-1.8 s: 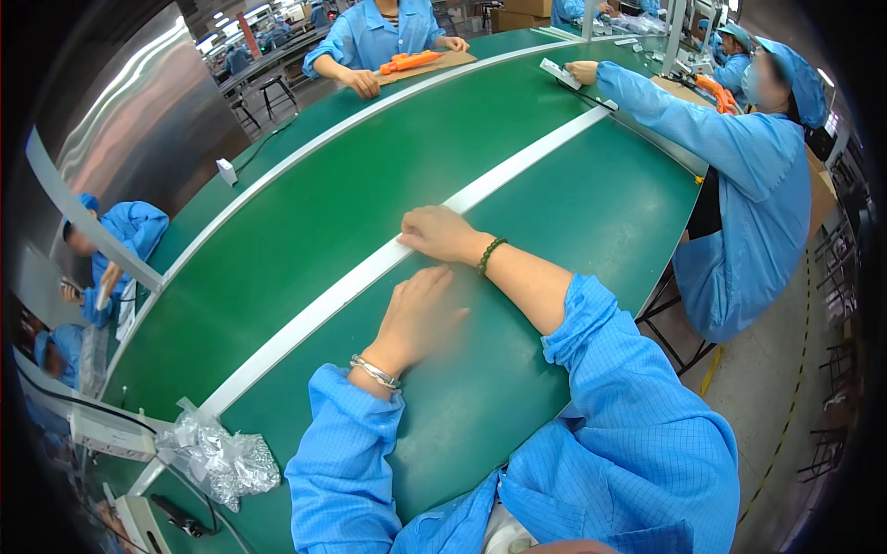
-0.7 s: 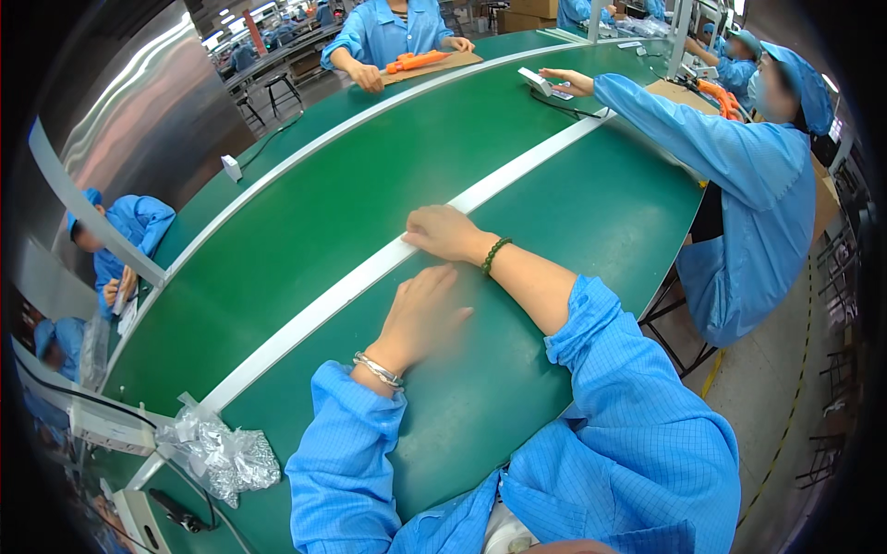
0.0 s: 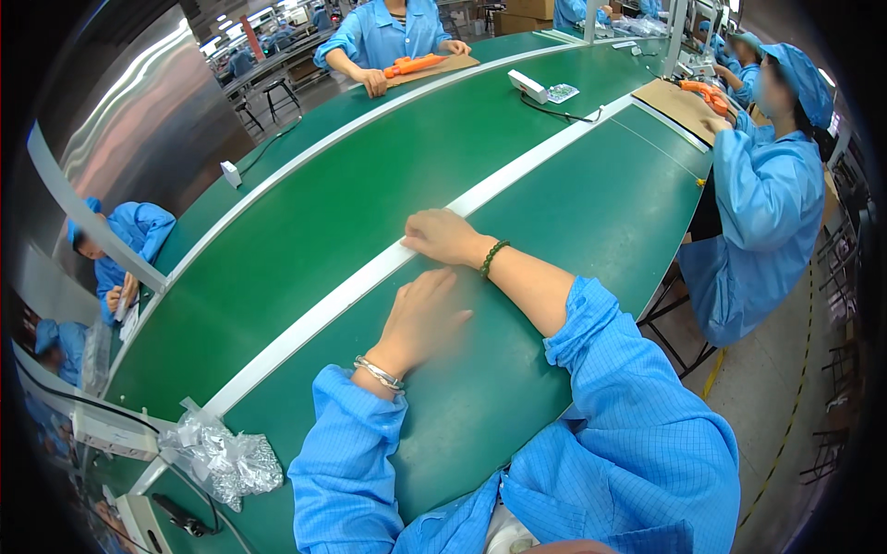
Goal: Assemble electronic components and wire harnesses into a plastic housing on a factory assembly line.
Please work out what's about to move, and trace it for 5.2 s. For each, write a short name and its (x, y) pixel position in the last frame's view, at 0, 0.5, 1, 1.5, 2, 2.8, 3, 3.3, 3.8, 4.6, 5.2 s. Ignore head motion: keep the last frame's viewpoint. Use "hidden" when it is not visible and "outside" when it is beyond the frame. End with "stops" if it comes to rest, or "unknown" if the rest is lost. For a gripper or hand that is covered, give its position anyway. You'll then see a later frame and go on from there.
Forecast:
white plastic housing with circuit board and black cable: (528, 86) (528, 86) (528, 86) (528, 86) (528, 86) (528, 86) (528, 86) (528, 86) (528, 86) (482, 102) (478, 110)

